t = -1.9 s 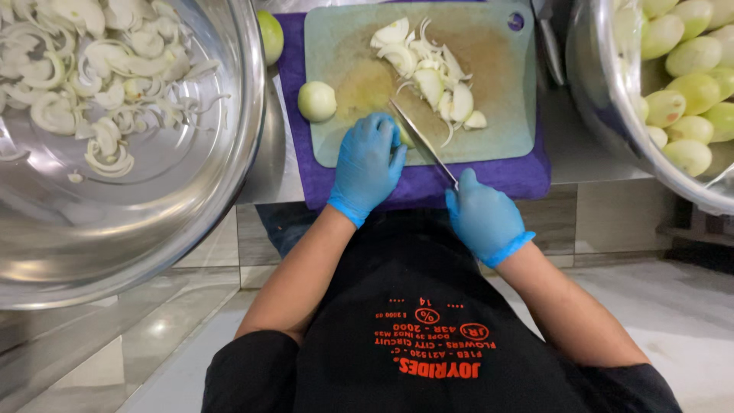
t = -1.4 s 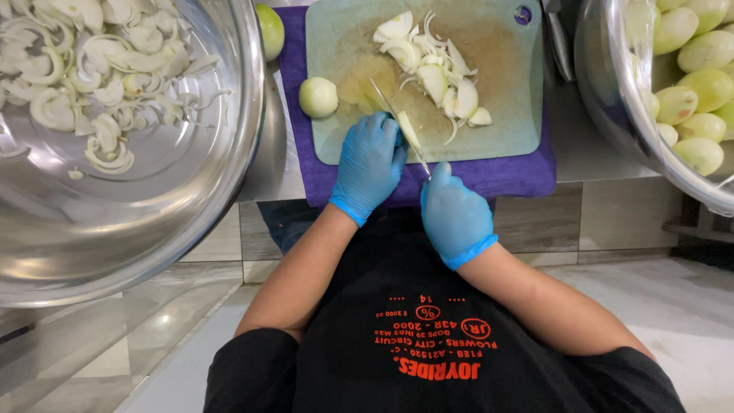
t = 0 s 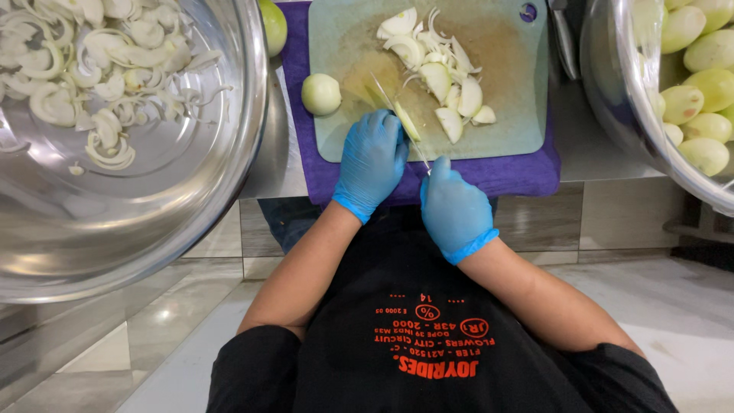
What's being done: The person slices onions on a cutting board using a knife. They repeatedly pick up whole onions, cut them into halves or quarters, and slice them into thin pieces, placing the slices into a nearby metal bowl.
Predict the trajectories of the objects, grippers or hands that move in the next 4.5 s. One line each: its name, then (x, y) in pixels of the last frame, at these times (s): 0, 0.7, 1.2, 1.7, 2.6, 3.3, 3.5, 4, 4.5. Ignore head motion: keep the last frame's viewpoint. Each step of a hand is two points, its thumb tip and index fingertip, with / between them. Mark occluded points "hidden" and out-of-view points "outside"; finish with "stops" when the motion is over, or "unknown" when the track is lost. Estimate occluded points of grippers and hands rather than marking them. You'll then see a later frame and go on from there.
kitchen knife: (412, 140) (421, 141) (412, 137) (410, 123) (448, 140) (457, 126) (440, 137) (470, 110) (434, 85)
pale onion half: (400, 126) (402, 125) (400, 124) (401, 123) (414, 116) (421, 117) hidden hidden hidden
white onion half: (321, 94) (321, 94) (321, 94) (321, 94) (321, 94) (321, 94) (321, 94) (328, 99) (378, 124)
small pile of onion slices: (437, 70) (437, 70) (437, 70) (437, 70) (437, 70) (441, 70) (438, 71) (449, 61) (456, 55)
left hand: (403, 144)/(398, 127) (406, 141)/(398, 127) (403, 144)/(399, 129) (408, 137)/(397, 133) (408, 134)/(405, 126) (415, 130)/(418, 95) (375, 106)/(376, 74) (349, 116)/(318, 73) (387, 141)/(375, 95)
right hand: (427, 179)/(442, 178) (433, 178)/(447, 176) (429, 176)/(444, 174) (430, 161)/(437, 157) (463, 176)/(478, 172) (465, 166)/(480, 165) (451, 178)/(466, 178) (485, 136)/(500, 137) (435, 116)/(452, 117)

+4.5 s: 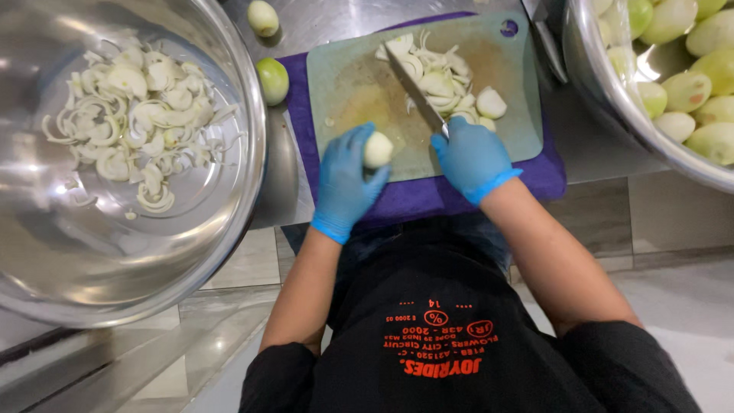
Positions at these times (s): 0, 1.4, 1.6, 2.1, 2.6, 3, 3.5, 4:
kitchen knife: (425, 107) (405, 159) (400, 168) (403, 174) (406, 166) (397, 152) (401, 157) (408, 171)
white onion half: (374, 149) (391, 159) stops
left hand: (386, 164)/(369, 124) (397, 175)/(393, 151) (399, 173)/(392, 152) (401, 174)/(391, 154) stops
right hand: (430, 135)/(448, 134) (425, 196)/(433, 195) (422, 205)/(434, 203) (427, 215)/(438, 214) (429, 206)/(441, 205) (424, 189)/(431, 187) (428, 198)/(435, 192) (425, 210)/(440, 209)

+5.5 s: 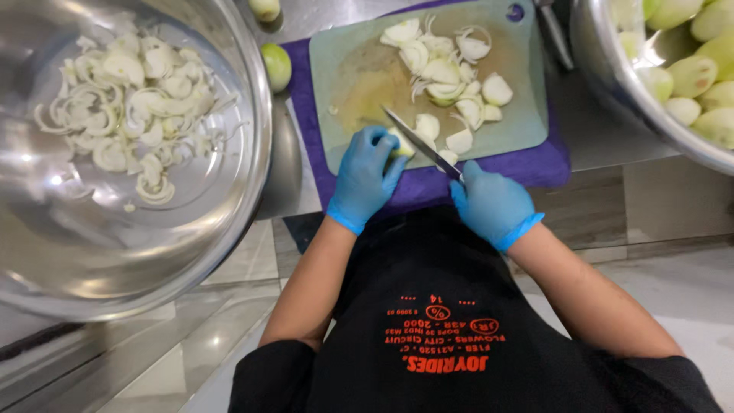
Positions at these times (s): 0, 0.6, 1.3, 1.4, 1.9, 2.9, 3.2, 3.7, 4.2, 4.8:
kitchen knife: (432, 155) (413, 154) (390, 145) (390, 143) (398, 145) (405, 145) (421, 120) (408, 156) (402, 139) (414, 142)
white onion half: (398, 143) (397, 143) (378, 149) (378, 149) (390, 152) (395, 148) (398, 143) (396, 144) (398, 144) (399, 138)
left hand: (404, 160)/(394, 146) (403, 160)/(392, 145) (386, 155)/(376, 140) (386, 156)/(376, 139) (397, 159)/(386, 147) (404, 160)/(391, 151) (405, 157)/(389, 151) (402, 160)/(394, 147) (407, 159)/(387, 149) (402, 160)/(386, 144)
right hand: (454, 183)/(470, 179) (436, 187)/(451, 180) (419, 189)/(425, 182) (420, 190)/(426, 182) (430, 183)/(433, 179) (430, 180)/(442, 176) (437, 147)/(449, 142) (432, 189)/(447, 189) (431, 174)/(443, 169) (439, 178)/(454, 172)

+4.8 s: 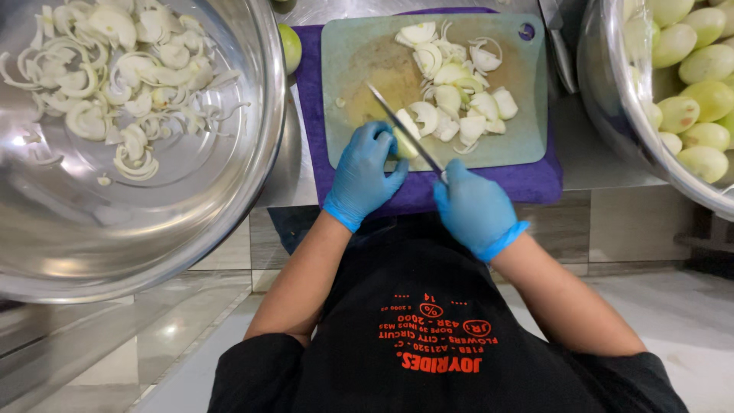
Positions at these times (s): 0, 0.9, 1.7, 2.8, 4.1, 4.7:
kitchen knife: (416, 145) (406, 140) (407, 142) (402, 151) (400, 145) (406, 145)
right hand: (438, 184)/(453, 179) (429, 176)/(438, 175) (431, 186)/(447, 182) (426, 190)/(440, 185) (422, 184)/(437, 181) (428, 181)/(442, 176)

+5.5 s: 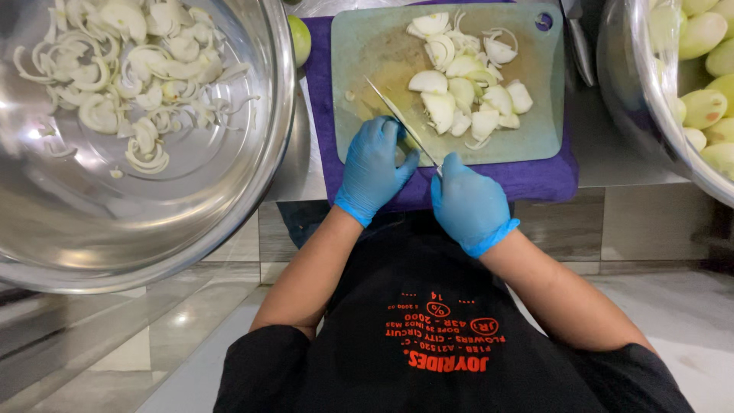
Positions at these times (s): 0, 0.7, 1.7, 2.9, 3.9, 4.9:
kitchen knife: (413, 135) (399, 124) (452, 114) (447, 106) (436, 134) (429, 125)
yellow-green peeled onion: (297, 41) (297, 41) (297, 41) (321, 66) (420, 150) (398, 135)
left hand: (415, 152)/(399, 134) (412, 151)/(399, 132) (394, 133)/(396, 117) (339, 69)/(322, 24) (427, 165)/(430, 122) (414, 153)/(388, 115)
right hand: (436, 175)/(449, 174) (426, 166)/(437, 159) (467, 153)/(484, 151) (459, 130)/(477, 132) (460, 157)/(472, 154) (449, 174)/(459, 168)

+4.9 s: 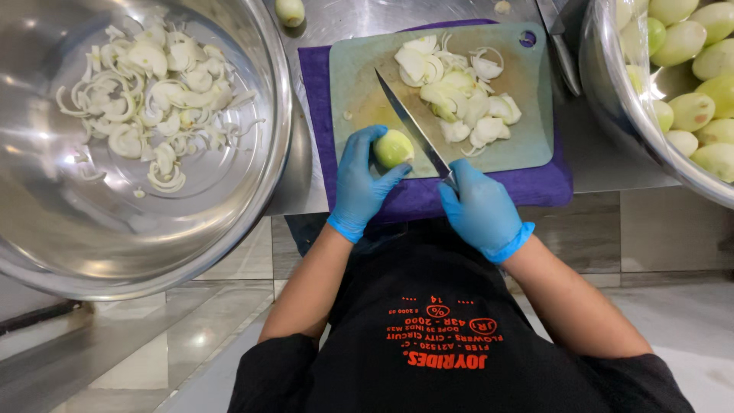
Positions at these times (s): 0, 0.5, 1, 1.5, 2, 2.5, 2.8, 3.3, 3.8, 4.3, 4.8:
kitchen knife: (422, 139) (415, 156) (406, 160) (397, 152) (399, 150) (455, 131) (503, 111) (426, 154) (418, 146) (415, 139) (409, 147)
yellow-green peeled onion: (392, 149) (402, 158) (400, 159) (398, 157) (389, 155) (304, 127) stops
pale green onion half: hidden hidden hidden hidden (420, 151) (420, 151) (423, 146) (401, 154) stops
left hand: (409, 166)/(382, 131) (418, 181)/(390, 148) (415, 181)/(390, 150) (412, 177)/(389, 149) (399, 166)/(374, 132) (388, 155)/(402, 122) (424, 156)/(423, 133) (408, 166)/(400, 140) (412, 168)/(407, 145) stops
right hand: (443, 184)/(453, 178) (439, 198)/(453, 193) (431, 202)/(448, 199) (428, 190)/(438, 184) (421, 187)/(436, 180) (466, 179)/(484, 179) (503, 163)/(521, 167) (445, 190)/(458, 184) (439, 184)/(451, 185) (436, 179)/(450, 180) (431, 182)/(441, 182)

